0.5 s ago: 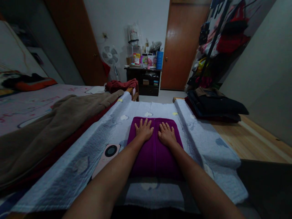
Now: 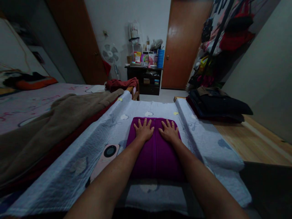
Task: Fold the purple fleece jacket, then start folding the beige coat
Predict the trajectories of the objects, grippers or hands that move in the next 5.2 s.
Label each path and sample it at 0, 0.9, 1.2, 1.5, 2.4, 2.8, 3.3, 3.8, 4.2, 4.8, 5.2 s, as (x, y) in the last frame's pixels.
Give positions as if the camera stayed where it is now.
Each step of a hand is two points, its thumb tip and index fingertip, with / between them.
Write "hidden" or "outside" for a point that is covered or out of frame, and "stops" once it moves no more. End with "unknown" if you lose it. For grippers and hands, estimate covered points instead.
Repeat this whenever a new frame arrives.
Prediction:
right hand: (159, 129)/(162, 122) (165, 126)/(164, 120) (160, 128)/(158, 122) (159, 126)/(159, 120) (162, 126)/(166, 119) (156, 135)/(157, 128) (157, 136)/(158, 128) (156, 136)/(158, 128) (156, 136)/(158, 128) (159, 139)/(157, 136) (159, 148)/(157, 141)

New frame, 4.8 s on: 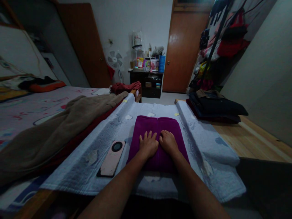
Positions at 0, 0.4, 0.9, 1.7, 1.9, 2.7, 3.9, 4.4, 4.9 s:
left hand: (156, 141)/(156, 133) (156, 141)/(156, 134) (157, 141)/(156, 134) (165, 146)/(157, 133) (165, 147)/(157, 133) unknown
right hand: (161, 136)/(160, 133) (162, 143)/(160, 138) (162, 148)/(160, 140) (168, 159)/(171, 146) (171, 158)/(172, 147) (167, 142)/(168, 135) (163, 132)/(165, 125) (168, 129)/(172, 123) (160, 135)/(157, 130)

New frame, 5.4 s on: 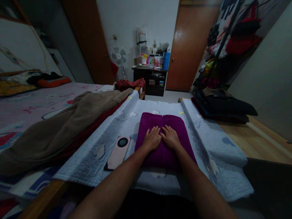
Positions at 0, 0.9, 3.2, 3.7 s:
purple fleece jacket: (163, 139) (163, 139) (164, 129) (167, 104)
left hand: (160, 136)/(160, 129) (160, 120)/(156, 116) (147, 120)/(150, 120) (152, 102)/(151, 94)
right hand: (161, 133)/(162, 128) (161, 135)/(161, 128) (181, 118)/(179, 120) (185, 98)/(184, 96)

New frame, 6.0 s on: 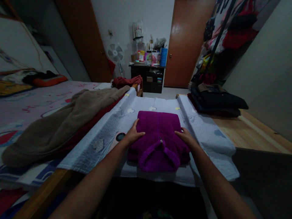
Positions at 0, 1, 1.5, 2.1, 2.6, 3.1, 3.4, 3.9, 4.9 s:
left hand: (146, 132)/(139, 118) (158, 135)/(159, 125) (159, 140)/(158, 125) (159, 140)/(156, 123) (152, 118)/(152, 112) (148, 114)/(146, 107) (156, 118)/(156, 113) (162, 123)/(159, 114) (159, 121)/(159, 114)
right hand: (174, 131)/(176, 129) (162, 137)/(162, 128) (168, 146)/(170, 134) (156, 118)/(156, 112) (157, 120)/(157, 113) (157, 120)/(161, 113) (158, 119)/(159, 114) (168, 116)/(171, 113) (161, 127)/(164, 119)

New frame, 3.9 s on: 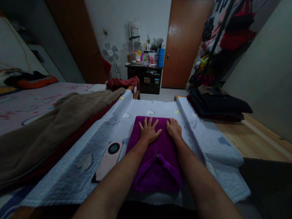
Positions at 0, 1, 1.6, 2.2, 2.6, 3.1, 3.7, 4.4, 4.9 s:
right hand: (167, 122)/(170, 118) (160, 136)/(163, 125) unknown

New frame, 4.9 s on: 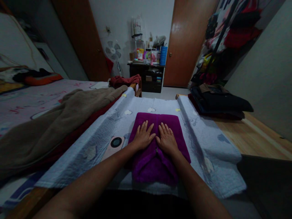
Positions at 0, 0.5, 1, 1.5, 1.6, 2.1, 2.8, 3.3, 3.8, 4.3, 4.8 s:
left hand: (154, 134)/(153, 124) (157, 119)/(151, 114) (155, 119)/(151, 113) (156, 120)/(155, 114) (156, 120)/(155, 114) (155, 119)/(155, 115) (152, 115)/(150, 115) (150, 114)/(147, 115) (146, 114)/(144, 114) (150, 115)/(152, 115) (155, 122)/(152, 117)

